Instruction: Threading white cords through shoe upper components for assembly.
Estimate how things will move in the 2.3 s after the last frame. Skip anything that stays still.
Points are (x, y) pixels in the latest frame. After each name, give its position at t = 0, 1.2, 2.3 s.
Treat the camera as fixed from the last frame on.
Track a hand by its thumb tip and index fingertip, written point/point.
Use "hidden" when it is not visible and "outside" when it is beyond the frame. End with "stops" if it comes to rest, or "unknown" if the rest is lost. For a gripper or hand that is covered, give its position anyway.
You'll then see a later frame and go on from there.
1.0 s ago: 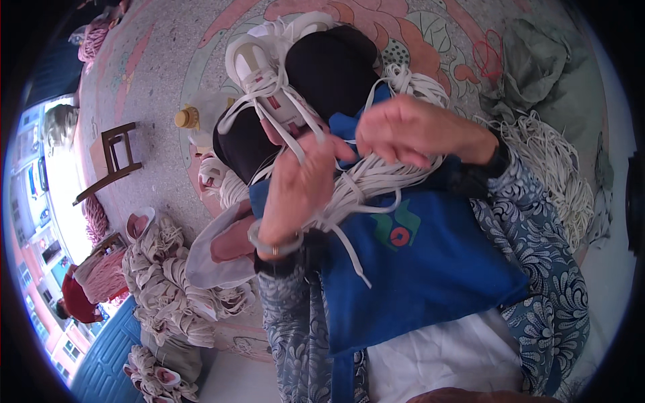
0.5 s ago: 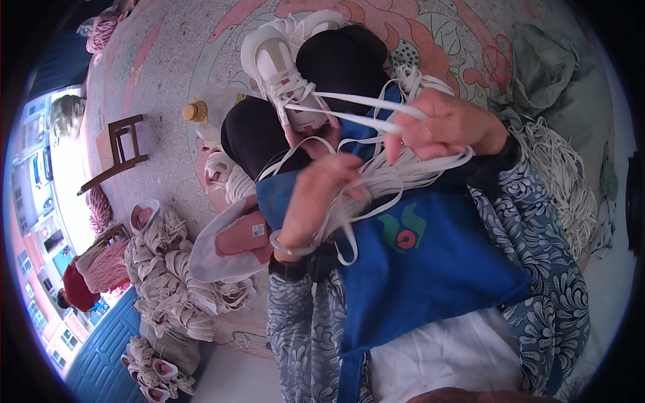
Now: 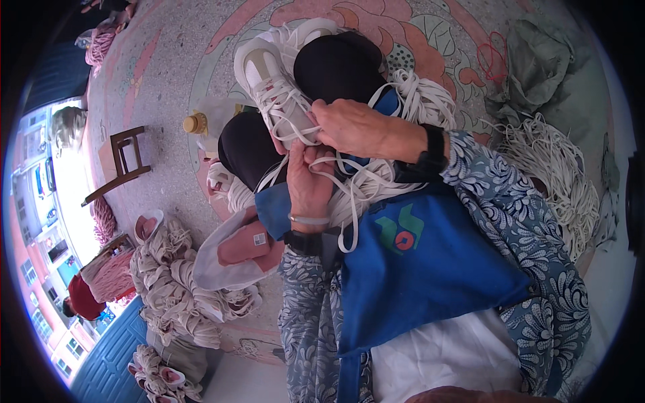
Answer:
white and beige shoe upper: (278, 97) (270, 97) (263, 97)
white shoelace: (300, 134) (288, 147) (289, 165)
left hand: (295, 135)/(305, 136) (260, 106)/(254, 105) (271, 120)/(298, 126)
right hand: (319, 130)/(327, 119) (322, 179)/(320, 193) (329, 222)/(330, 213)

